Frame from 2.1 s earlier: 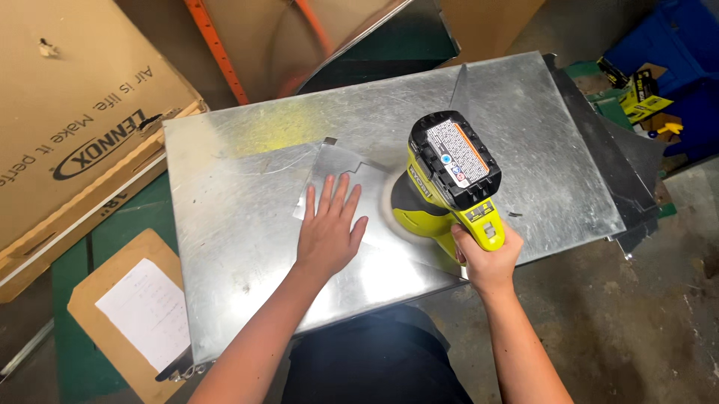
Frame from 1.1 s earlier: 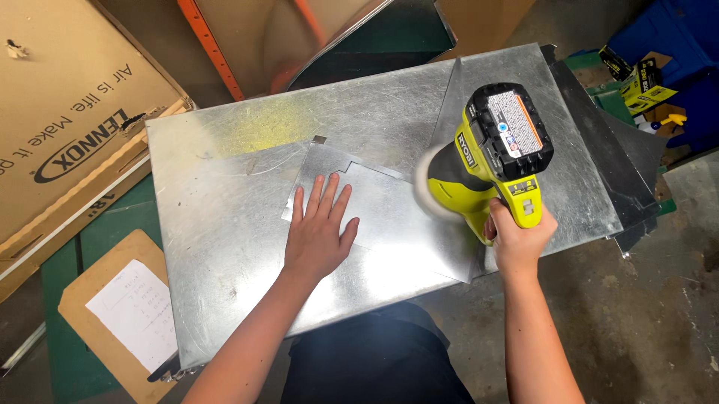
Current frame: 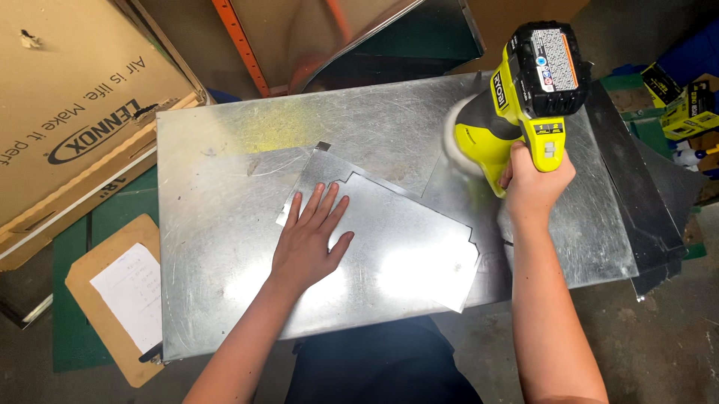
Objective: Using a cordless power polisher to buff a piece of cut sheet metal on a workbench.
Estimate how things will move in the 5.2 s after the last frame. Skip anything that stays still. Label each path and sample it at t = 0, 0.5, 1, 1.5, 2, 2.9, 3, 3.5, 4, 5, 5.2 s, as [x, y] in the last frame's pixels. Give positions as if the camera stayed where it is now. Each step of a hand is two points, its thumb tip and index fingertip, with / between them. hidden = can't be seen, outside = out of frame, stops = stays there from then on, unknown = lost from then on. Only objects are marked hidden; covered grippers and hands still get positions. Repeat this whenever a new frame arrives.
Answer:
yellow-green Ryobi cordless polisher: [515, 109] [515, 91] [510, 122] [488, 172] [463, 227] [491, 231] [497, 229] [506, 217] [461, 213] [392, 195] [378, 185]
right hand: [515, 144]/[515, 156] [519, 124]/[518, 132] [508, 158]/[506, 177] [488, 215]/[487, 244] [465, 273]/[467, 293] [491, 275]/[494, 294] [498, 274]/[501, 293] [510, 260]/[513, 269] [468, 258]/[472, 273] [405, 243]/[409, 247] [390, 230]/[394, 236]

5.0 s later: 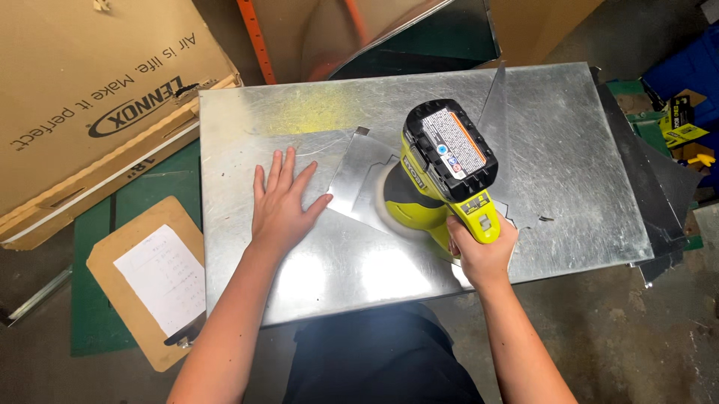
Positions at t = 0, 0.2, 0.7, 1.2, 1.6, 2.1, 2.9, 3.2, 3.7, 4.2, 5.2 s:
yellow-green Ryobi cordless polisher: [438, 175] [427, 164] [398, 138] [399, 155] [408, 174] [454, 186] [495, 194] [520, 190] [536, 201] [530, 225] [532, 158]
right hand: [450, 220]/[453, 225] [436, 208]/[440, 214] [412, 183]/[418, 192] [411, 203]/[419, 206] [425, 222]/[432, 223] [466, 234]/[472, 237] [504, 240]/[510, 245] [525, 235]/[530, 246] [538, 246]/[544, 257] [532, 273]/[538, 284] [533, 200]/[536, 214]

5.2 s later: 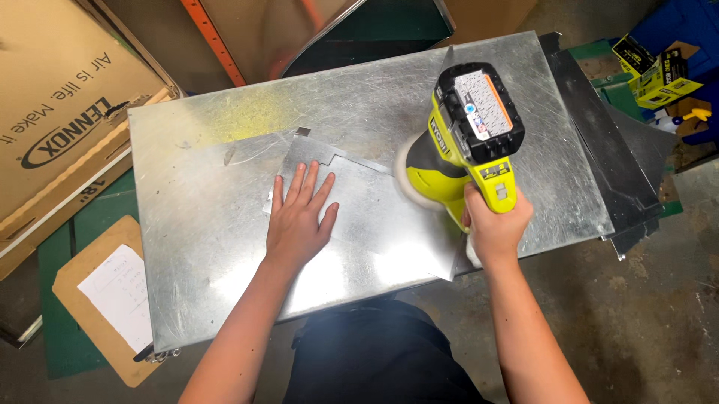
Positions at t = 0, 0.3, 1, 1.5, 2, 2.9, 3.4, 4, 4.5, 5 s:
yellow-green Ryobi cordless polisher: [463, 144] [472, 111] [482, 47] [475, 58] [465, 119] [455, 189] [462, 207] [455, 178] [472, 151] [476, 205]
right hand: [469, 187]/[472, 202] [478, 151]/[480, 166] [487, 78]/[490, 84] [481, 94]/[483, 104] [472, 161]/[477, 175] [457, 236]/[463, 242] [459, 252]/[461, 262] [462, 219]/[464, 237] [471, 195]/[472, 208] [470, 248]/[470, 265]

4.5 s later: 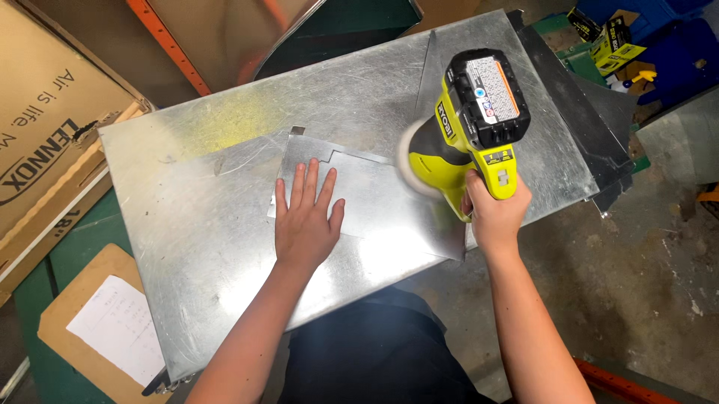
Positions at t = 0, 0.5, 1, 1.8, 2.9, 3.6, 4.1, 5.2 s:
yellow-green Ryobi cordless polisher: [466, 132] [477, 183] [449, 195] [387, 175] [331, 140] [321, 145] [360, 166] [428, 183]
left hand: [344, 202]/[334, 172] [342, 203]/[332, 173] [338, 202]/[331, 174] [279, 216]/[245, 180] stops
right hand: [469, 175]/[472, 187] [477, 226]/[479, 243] [458, 243]/[460, 258] [404, 221]/[408, 219] [352, 189]/[358, 190] [344, 193]/[352, 196] [382, 215]/[388, 215] [439, 229]/[444, 234]

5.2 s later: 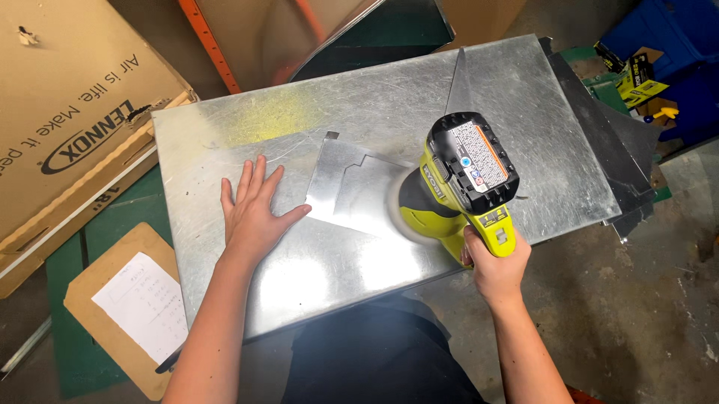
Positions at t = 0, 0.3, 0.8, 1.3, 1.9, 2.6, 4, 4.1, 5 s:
yellow-green Ryobi cordless polisher: [458, 186] [469, 190] [498, 183] [493, 181] [492, 115] [501, 60] [494, 127] [493, 135] [515, 168]
left hand: [314, 207]/[283, 170] [314, 208]/[283, 169] [321, 204]/[300, 162] [379, 193]/[357, 160] stops
right hand: [466, 231]/[470, 236] [475, 232]/[479, 243] [494, 223]/[496, 236] [489, 222]/[494, 233] [491, 156]/[498, 166] [501, 93]/[505, 99] [497, 170]/[505, 177] [496, 178]/[504, 185] [524, 213]/[529, 222]

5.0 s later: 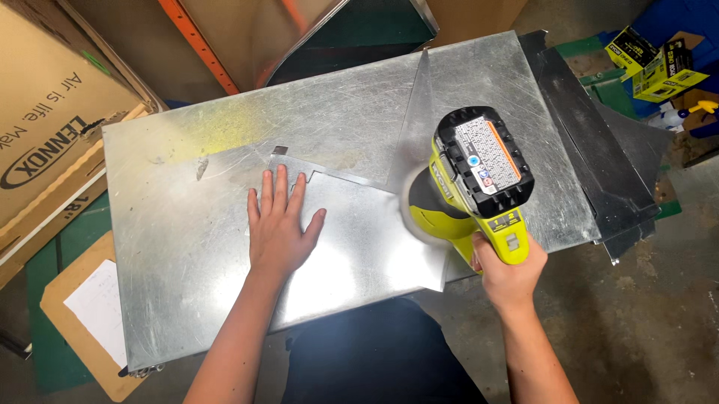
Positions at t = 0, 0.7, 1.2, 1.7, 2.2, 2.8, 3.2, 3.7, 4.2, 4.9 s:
yellow-green Ryobi cordless polisher: [469, 186] [442, 201] [427, 216] [403, 212] [364, 190] [315, 159] [319, 163] [353, 201] [370, 211] [432, 218]
left hand: [325, 210]/[302, 177] [324, 211]/[303, 177] [319, 210]/[301, 178] [253, 226]/[226, 193] [252, 230]/[227, 195] [256, 228]/[229, 193] [256, 228]/[230, 193] [255, 230]/[229, 193] [283, 219]/[295, 193] [321, 209]/[304, 178]
right hand: [476, 237]/[480, 247] [454, 253]/[460, 267] [438, 272]/[445, 281] [417, 267]/[424, 273] [377, 240]/[381, 249] [331, 212]/[335, 220] [333, 214]/[339, 223] [368, 254]/[374, 256] [381, 266]/[387, 272] [437, 272]/[440, 278]

